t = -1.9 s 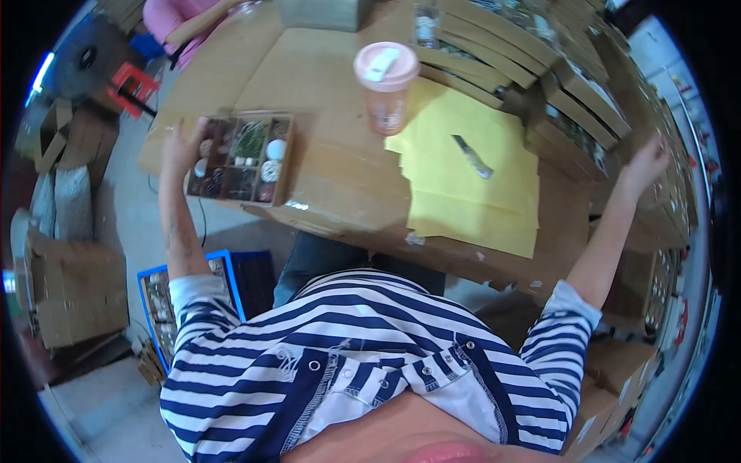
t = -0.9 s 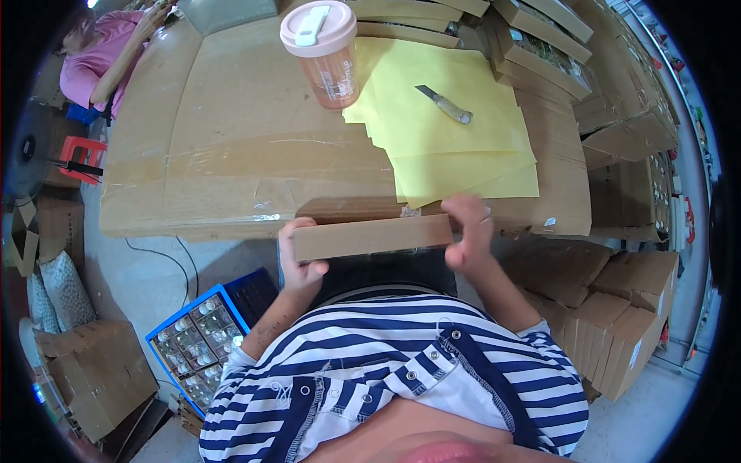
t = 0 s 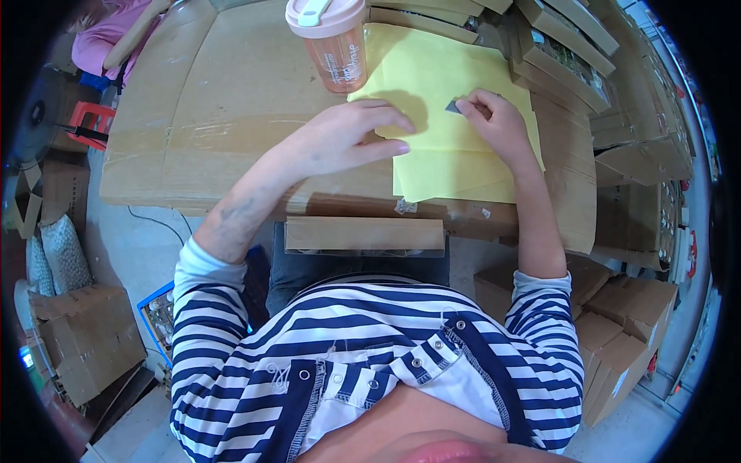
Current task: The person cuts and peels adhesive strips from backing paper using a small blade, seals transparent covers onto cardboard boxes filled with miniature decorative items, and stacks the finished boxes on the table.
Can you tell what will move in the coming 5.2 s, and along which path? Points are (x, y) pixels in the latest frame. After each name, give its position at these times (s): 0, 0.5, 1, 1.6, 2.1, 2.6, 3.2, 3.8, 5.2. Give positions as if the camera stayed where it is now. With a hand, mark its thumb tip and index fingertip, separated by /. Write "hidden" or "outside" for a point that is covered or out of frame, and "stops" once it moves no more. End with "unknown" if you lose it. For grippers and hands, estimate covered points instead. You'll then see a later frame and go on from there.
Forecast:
small knife: (467, 109) hidden hidden hidden hidden hidden hidden hidden (495, 108)
left hand: (404, 152)/(409, 131) (448, 138)/(447, 118) (460, 106)/(455, 97) (469, 150)/(465, 140) (510, 247)/(507, 236) (533, 392)/(533, 381) outside outside (321, 289)/(350, 225)
right hand: (460, 107)/(472, 111) (470, 101)/(478, 107) (494, 71)/(490, 69) (514, 63)/(510, 62) (517, 70)/(512, 69) (518, 70)/(512, 69) (515, 64)/(509, 63) (501, 57)/(495, 56) (493, 92)/(484, 93)

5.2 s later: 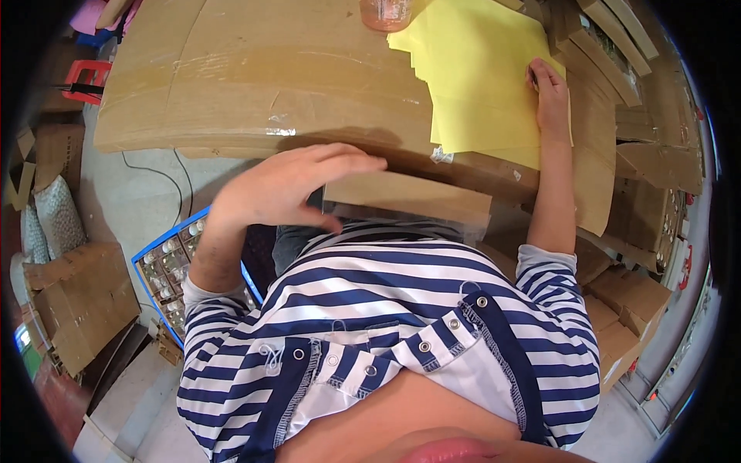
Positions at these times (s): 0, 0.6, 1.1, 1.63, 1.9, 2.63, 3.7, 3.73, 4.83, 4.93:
cardboard box of miniature ornaments: (408, 198) (348, 132) (340, 128) (337, 71) (336, 77) (345, 75) stops
transparent plastic box cover: (405, 216) (347, 138) (339, 133) (336, 76) (335, 78) (408, 215) (403, 191) stops
small knife: (534, 79) (536, 76) (567, 75) (442, 57) (473, 42) (505, 59) stops
miniature green tree: hidden (364, 108) (352, 100) (342, 47) (347, 54) (356, 56) (354, 63) stops
miniature green tree: hidden (398, 106) (381, 94) (369, 42) (368, 52) (377, 56) (376, 63) stops
left hand: (345, 236)/(384, 169) (231, 85)/(235, 59) (236, 88)/(241, 71) (251, 28)/(261, 30) (262, 22)/(266, 22) (339, 242)/(334, 198) (362, 29)/(364, 26) (360, 27)/(361, 24) (353, 31)/(358, 25) (354, 33)/(355, 25)
right hand: (534, 63)/(524, 62) (533, 60)/(522, 60) (550, 64)/(538, 62) (409, 60)/(416, 41) (466, 42)/(490, 30) (415, 36)/(414, 34) (384, 29)/(384, 30) (384, 29)/(385, 30) (377, 30)/(376, 26) (379, 30)/(375, 24)

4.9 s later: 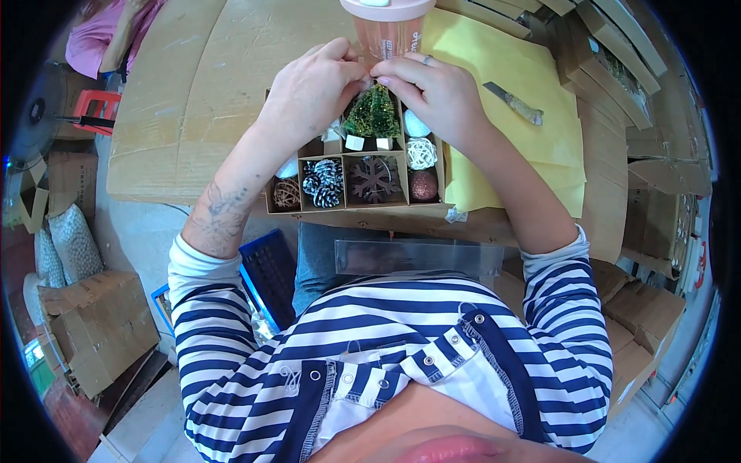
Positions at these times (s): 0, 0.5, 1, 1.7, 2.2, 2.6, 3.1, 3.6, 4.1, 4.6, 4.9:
transparent plastic box cover: (418, 259) (418, 259) (418, 259) (418, 259) (418, 259) (418, 259) (418, 259) (418, 259) (414, 267) (341, 172) (342, 178)
left hand: (360, 85)/(359, 75) (359, 84)/(356, 75) (351, 89)/(356, 84) (365, 124)/(365, 96) (359, 132)/(352, 100) (357, 136)/(346, 106) (354, 137)/(355, 101) (355, 137)/(362, 90) (374, 166)/(381, 102) (233, 248)/(219, 146) (245, 211)/(236, 156)
right hand: (384, 82)/(380, 74) (395, 85)/(389, 81) (395, 86)/(390, 81) (387, 91)/(389, 88) (388, 126)/(385, 80) (378, 142)/(382, 84) (377, 141)/(379, 92) (417, 166)/(419, 116) (492, 280)/(492, 263) (475, 268)/(481, 248) (440, 273)/(443, 226)

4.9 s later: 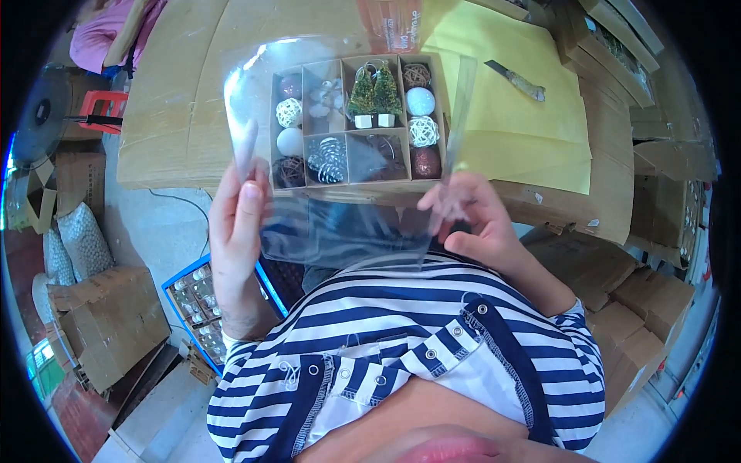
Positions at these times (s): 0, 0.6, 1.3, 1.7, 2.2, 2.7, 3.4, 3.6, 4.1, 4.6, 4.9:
cardboard box of miniature ornaments: (357, 123) (357, 123) (357, 123) (357, 123) (357, 123) (352, 122) (363, 157) (386, 169) (400, 210) (388, 210) (420, 211)
transparent plastic box cover: (347, 150) (365, 118) (343, 143) (345, 146) (343, 144) (353, 123) (363, 156) (384, 174) (399, 228) (389, 230) (419, 232)
miniature green tree: (362, 96) (362, 96) (362, 96) (362, 96) (362, 96) (360, 97) (381, 136) (402, 164) hidden hidden hidden
miniature green tree: (387, 95) (387, 95) (387, 95) (387, 95) (387, 95) (384, 96) (409, 137) (429, 163) hidden hidden hidden
left hand: (253, 184)/(244, 134) (257, 99)/(253, 59) (260, 164)/(260, 126) (253, 169)/(252, 144) (250, 157)/(253, 140) (258, 113)/(271, 97) (271, 167)/(259, 125) (296, 197)/(284, 145) (342, 243)/(327, 191) (335, 241)/(333, 205) (347, 226)/(366, 155)
right hand: (448, 242)/(449, 195) (453, 115)/(472, 61) (415, 117)/(445, 67) (414, 121)/(440, 75) (415, 121)/(441, 73) (426, 95)/(437, 66) (455, 118)/(465, 83) (472, 159)/(491, 91) (646, 179)/(638, 156) (498, 109)/(485, 88) (481, 110)/(477, 93)

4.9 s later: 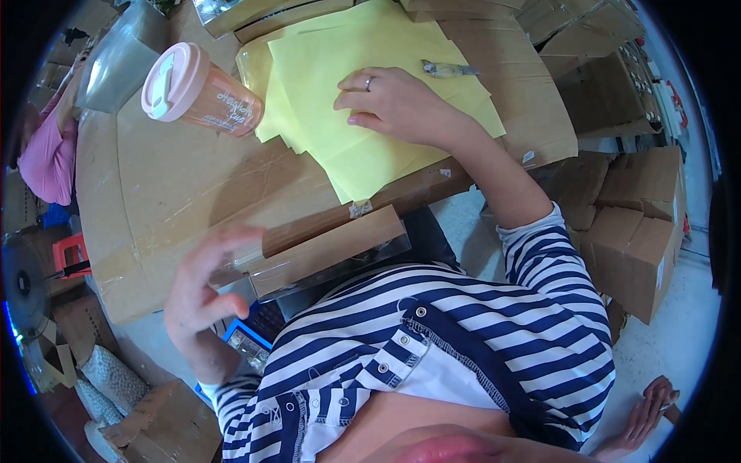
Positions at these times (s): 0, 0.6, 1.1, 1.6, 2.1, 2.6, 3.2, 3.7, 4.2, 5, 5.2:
small knife: (450, 69) (442, 70) (430, 73) (414, 78) (376, 90) (372, 96) (373, 94) (373, 93) stops
clear adhesive strip: hidden hidden hidden hidden hidden hidden hidden hidden (347, 103) (350, 114) (334, 119)
left hand: (263, 301)/(257, 232) (333, 128)/(326, 97) (324, 125)/(328, 108) (329, 128)/(329, 112) (340, 125)/(330, 103) (342, 120)/(336, 104) (341, 121)/(338, 100) (342, 119)/(338, 101) (342, 119)/(334, 100) (339, 121)/(335, 111) (326, 130)/(321, 122)
right hand: (353, 120)/(343, 106) (420, 69)/(444, 50) (423, 85)/(449, 70) (412, 84)/(410, 70) (357, 92)/(383, 90) (354, 101)/(380, 97) (355, 99)/(382, 94) (356, 98)/(381, 93) (360, 91)/(386, 89) stops

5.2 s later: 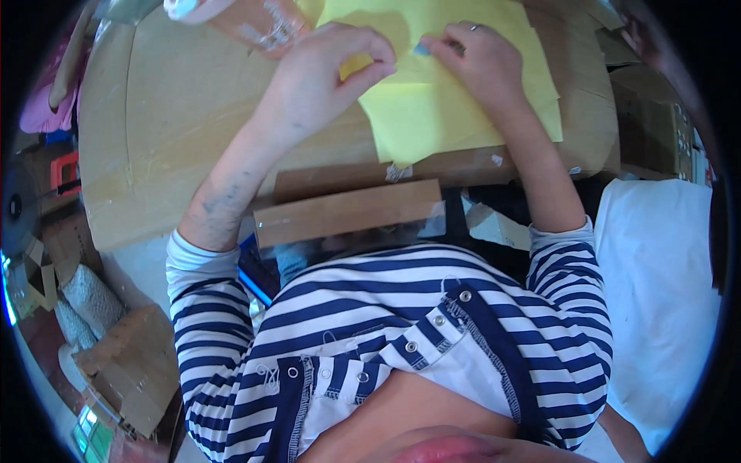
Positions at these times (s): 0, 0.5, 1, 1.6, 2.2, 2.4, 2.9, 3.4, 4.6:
cardboard box of miniature ornaments: (348, 215) (348, 215) (348, 215) (363, 210) (348, 222) (356, 244) (394, 194) stops
transparent plastic box cover: (352, 237) (352, 237) (370, 229) (369, 216) (350, 228) (369, 247) (383, 227) stops
small knife: (442, 47) (447, 45) (446, 45) (446, 46) (440, 53) (431, 66) (424, 60) (405, 60) (413, 15)
pink lidded cup: (245, 17) (245, 17) (245, 17) (245, 17) (245, 17) (245, 17) (245, 17) (240, 5) outside
yellow backing paper sheet: (424, 41) (424, 41) (424, 41) (424, 41) (417, 38) (418, 39) (411, 29) (419, 24) (419, 24)
clear adhesive strip: (396, 67) (350, 207) hidden hidden hidden hidden hidden hidden hidden
left hand: (382, 77)/(379, 66) (348, 216)/(336, 205) (360, 249)/(350, 179) (356, 234)/(345, 196) (303, 248)/(278, 214) (291, 261)/(275, 216) (386, 224)/(416, 146) (283, 23)/(250, 4) (323, 60)/(280, 22)
right hand: (424, 45)/(451, 51) (427, 48)/(452, 52) (433, 43)/(457, 48) (429, 42)/(453, 45) (430, 43)/(415, 20) (433, 50)/(380, 32) (427, 44)/(379, 32) (406, 48)/(367, 31) (401, 11)/(421, 15)

